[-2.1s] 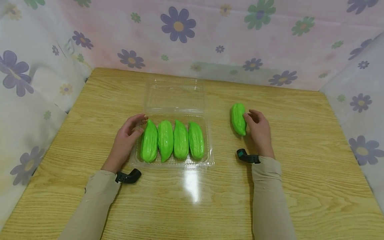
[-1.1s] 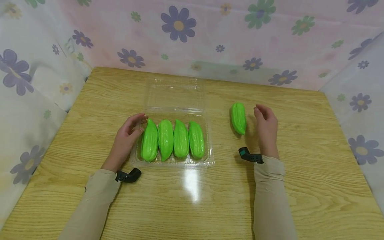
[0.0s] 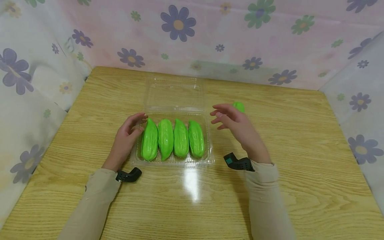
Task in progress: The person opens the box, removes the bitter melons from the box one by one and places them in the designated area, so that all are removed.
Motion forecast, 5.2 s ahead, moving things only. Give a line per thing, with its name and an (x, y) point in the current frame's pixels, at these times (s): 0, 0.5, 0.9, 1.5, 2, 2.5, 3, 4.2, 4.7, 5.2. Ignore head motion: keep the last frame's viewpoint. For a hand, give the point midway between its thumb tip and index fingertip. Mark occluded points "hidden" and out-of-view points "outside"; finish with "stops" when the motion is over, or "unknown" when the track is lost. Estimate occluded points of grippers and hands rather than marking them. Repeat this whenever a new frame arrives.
green bitter melon: (196, 139) (196, 139) (196, 139) (194, 135) (192, 134) (192, 132) (191, 132) (188, 128) (189, 127) (199, 122)
right hand: (219, 111) (204, 117) (196, 122) (186, 127) (192, 129) (191, 131) (190, 134) (192, 124) (192, 121) (202, 114)

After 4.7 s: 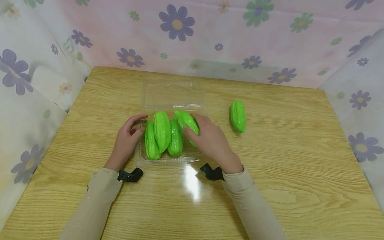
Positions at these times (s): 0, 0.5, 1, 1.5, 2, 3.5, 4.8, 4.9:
green bitter melon: (188, 127) (198, 122) (210, 116) (227, 109) (238, 107) (254, 114) (258, 117) (258, 117)
right hand: (191, 120) (201, 113) (214, 107) (232, 102) (245, 98) (263, 107) (267, 110) (267, 110)

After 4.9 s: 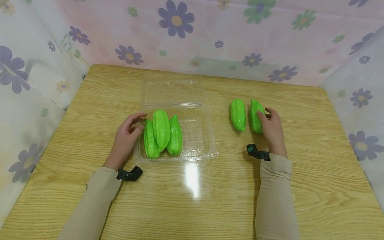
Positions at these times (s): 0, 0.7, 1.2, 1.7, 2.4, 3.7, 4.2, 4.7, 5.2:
right hand: (268, 108) (274, 106) (277, 104) (275, 102) (259, 98) (206, 111) (188, 117) (178, 119) (167, 120)

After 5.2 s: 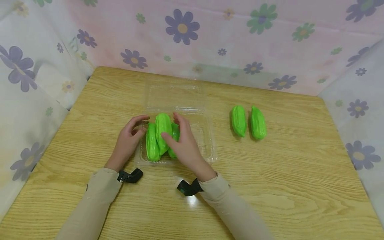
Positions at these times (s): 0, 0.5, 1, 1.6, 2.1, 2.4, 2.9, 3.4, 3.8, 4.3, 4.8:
green bitter melon: (164, 132) (161, 131) (161, 130) (167, 126) (169, 125) (174, 122) (181, 117) (194, 112) (210, 105) (235, 98) (248, 95)
right hand: (171, 122) (161, 131) (166, 131) (172, 126) (173, 124) (179, 120) (186, 113) (202, 106) (218, 107) (241, 100) (256, 98)

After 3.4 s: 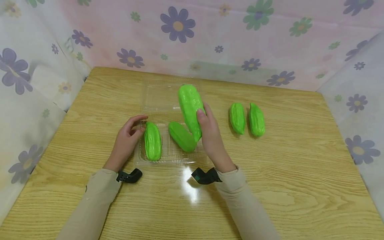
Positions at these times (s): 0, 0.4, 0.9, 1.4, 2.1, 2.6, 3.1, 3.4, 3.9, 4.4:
green bitter melon: (191, 111) (207, 103) (232, 95) (246, 92) (265, 92) (279, 93) (285, 95) (285, 100) (284, 106) (286, 111)
right hand: (199, 105) (215, 105) (238, 98) (253, 95) (273, 93) (288, 95) (294, 96) (293, 100) (293, 105) (294, 111)

